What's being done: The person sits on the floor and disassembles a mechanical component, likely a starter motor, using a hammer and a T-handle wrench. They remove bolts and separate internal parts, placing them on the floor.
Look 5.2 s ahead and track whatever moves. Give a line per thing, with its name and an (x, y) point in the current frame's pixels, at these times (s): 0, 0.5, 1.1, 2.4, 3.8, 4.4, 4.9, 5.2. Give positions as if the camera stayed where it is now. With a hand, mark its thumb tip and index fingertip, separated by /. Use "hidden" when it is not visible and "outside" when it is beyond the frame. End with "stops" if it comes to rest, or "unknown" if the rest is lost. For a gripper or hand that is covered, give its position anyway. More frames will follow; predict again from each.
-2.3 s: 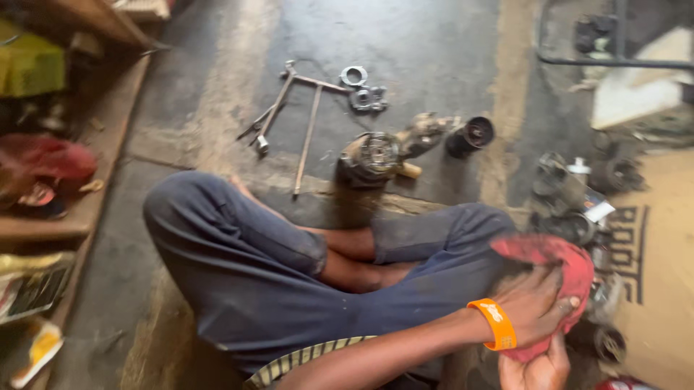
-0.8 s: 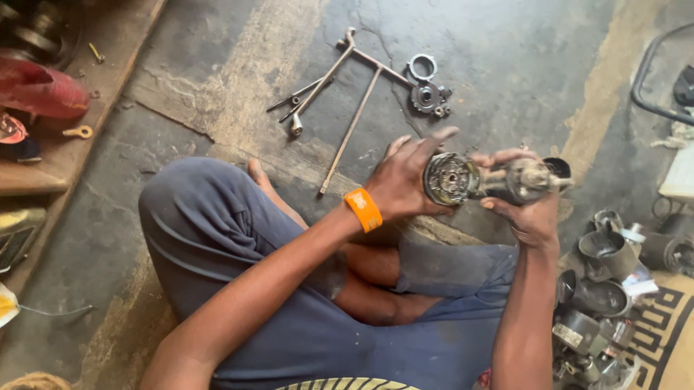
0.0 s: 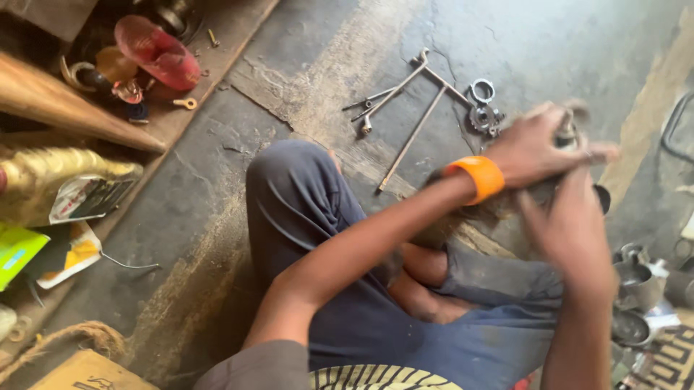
starter motor housing with solenoid: (558, 146) (580, 177) (538, 153) (507, 146) (490, 164) (504, 169) (499, 171) (506, 175)
T-handle socket wrench: (413, 136) (413, 136) (388, 140) (495, 328) (496, 271) (483, 277) (505, 284) (524, 295)
left hand: (595, 147)/(577, 104) (606, 182)/(590, 118) (574, 172)/(559, 113) (570, 117)/(555, 94) (538, 137)/(525, 125) (555, 147)/(544, 131) (549, 141)/(536, 131) (558, 146)/(539, 136)
right hand: (519, 187)/(568, 147) (431, 98)/(449, 77) (433, 91)/(439, 86) outside/(522, 367) (500, 353)/(485, 328) (448, 352)/(479, 317) (487, 386)/(455, 367) (618, 386)/(507, 370)

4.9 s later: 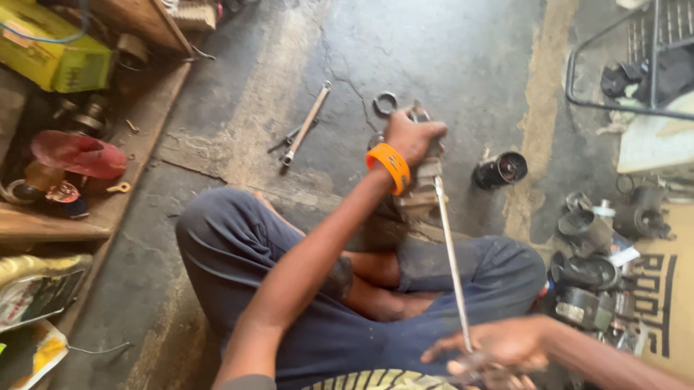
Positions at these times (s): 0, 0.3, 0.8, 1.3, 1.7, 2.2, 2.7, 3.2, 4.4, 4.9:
starter motor housing with solenoid: (423, 165) (428, 166) (428, 164) (430, 163) (419, 164) (417, 161) (420, 165) (413, 167) (438, 164) (437, 165)
T-handle socket wrench: (453, 265) (470, 270) (455, 259) (449, 255) (444, 258) (444, 252) (443, 259) (441, 267) (462, 274) (461, 271)
left hand: (443, 128)/(433, 123) (451, 130)/(438, 126) (449, 127)/(435, 124) (452, 125)/(436, 123) (442, 124)/(431, 121) (434, 122)/(425, 118) (440, 129)/(430, 124) (435, 126)/(427, 123) (458, 130)/(440, 124) (459, 131)/(441, 123)
right hand: (455, 367)/(432, 359) (564, 330)/(478, 347) (463, 337)/(470, 301) (440, 324)/(460, 291) (444, 367)/(453, 281) (449, 342)/(433, 322) unknown

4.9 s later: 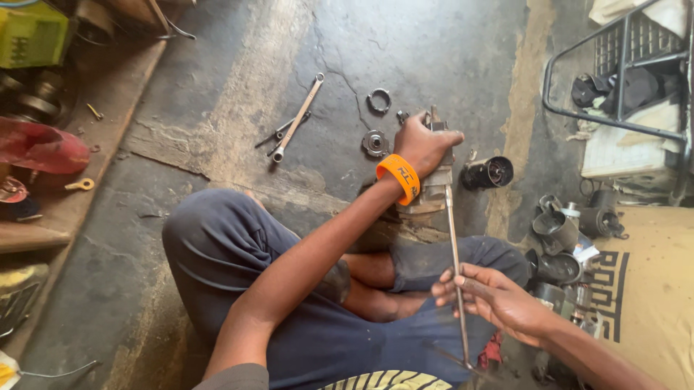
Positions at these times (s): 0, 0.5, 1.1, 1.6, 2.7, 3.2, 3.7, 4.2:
starter motor housing with solenoid: (434, 168) (431, 172) (432, 170) (432, 172) (433, 169) (436, 164) (439, 165) (419, 167)
T-handle socket wrench: (457, 274) (460, 262) (460, 277) (467, 302) (373, 384) (373, 384) (373, 384) outside
small metal bolt: hidden hidden hidden hidden (445, 189) (358, 259) (348, 126) (348, 126)
left hand: (459, 136)/(438, 126) (456, 135)/(437, 124) (456, 136)/(443, 132) (457, 135)/(442, 131) (457, 132)/(444, 130) (462, 132)/(435, 117) (463, 129)/(443, 119) (446, 127)/(434, 124)
right hand: (460, 277)/(443, 284) (455, 280)/(450, 276) (453, 279)/(451, 277) (465, 309)/(452, 307) (448, 192)/(450, 191) (367, 261)/(361, 264) (415, 313)/(422, 303) (442, 381)/(438, 381)

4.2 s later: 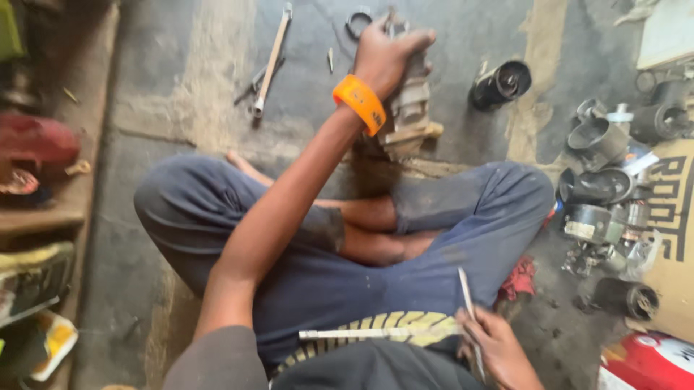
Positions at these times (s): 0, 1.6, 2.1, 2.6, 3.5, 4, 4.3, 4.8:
starter motor housing with solenoid: (408, 92) (408, 92) (396, 94) (416, 90) (413, 85) (419, 81) (425, 87) (423, 89)
T-handle socket wrench: (382, 333) (416, 187) (399, 186) (410, 188) (439, 194) (451, 189) (450, 187) (443, 186)
left hand: (429, 35)/(418, 35) (426, 40)/(414, 37) (407, 37)/(399, 39) (435, 37)/(412, 45) (428, 23)/(408, 37) (426, 16)/(402, 31) (432, 17)/(407, 32) (432, 17)/(405, 32)
right hand: (465, 317)/(463, 316) (436, 222)/(417, 209) (431, 215)/(411, 202) unknown

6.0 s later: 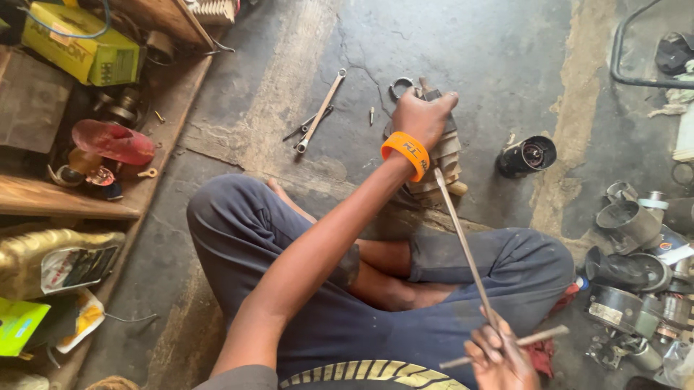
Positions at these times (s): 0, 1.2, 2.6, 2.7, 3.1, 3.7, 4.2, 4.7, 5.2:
T-handle socket wrench: (468, 256) (478, 256) (454, 236) (457, 235) (462, 239) (469, 246) (478, 246) (460, 256) (482, 250)
left hand: (455, 94)/(435, 101) (461, 98)/(439, 105) (453, 100)/(437, 109) (454, 101)/(437, 108) (453, 100)/(437, 108) (449, 97)/(432, 106) (451, 97)/(434, 104) (439, 95)/(422, 106) (441, 94)/(424, 106)
right hand: (509, 328)/(487, 309) (487, 272)/(472, 275) (458, 267)/(448, 241) (454, 269)/(442, 248) (467, 260)/(448, 252) (464, 262)/(464, 244) (567, 341)/(588, 316) (504, 329)/(472, 326) (534, 349)/(538, 315)

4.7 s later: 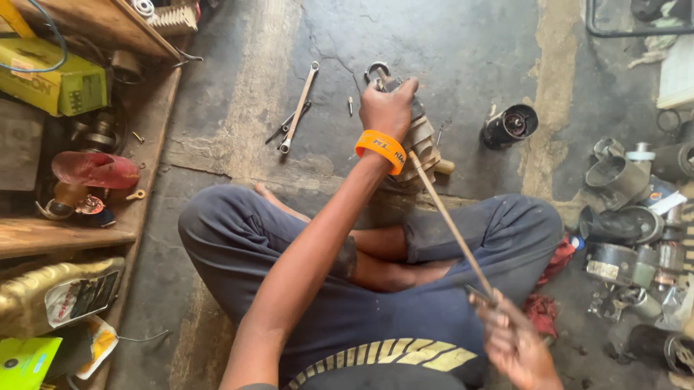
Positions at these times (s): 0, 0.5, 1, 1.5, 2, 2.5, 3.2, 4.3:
starter motor housing with solenoid: (415, 130) (416, 131) (416, 130) (415, 130) (414, 129) (413, 130) (417, 129) (434, 131)
T-handle socket wrench: (455, 233) (474, 226) (472, 227) (475, 224) (477, 222) (474, 227) (458, 234) (491, 241)
left hand: (413, 78)/(398, 90) (414, 77)/(400, 91) (413, 78)/(397, 91) (413, 77)/(391, 89) (411, 77)/(398, 94) (409, 79)/(398, 97) (414, 78)/(402, 92) (434, 81)/(420, 95)
right hand: (506, 298)/(475, 299) (535, 315)/(535, 282) (520, 299)/(524, 281) (529, 307)/(533, 289) (531, 303)/(537, 287) (533, 306)/(538, 289) (484, 278)/(465, 276) (490, 270)/(492, 273)

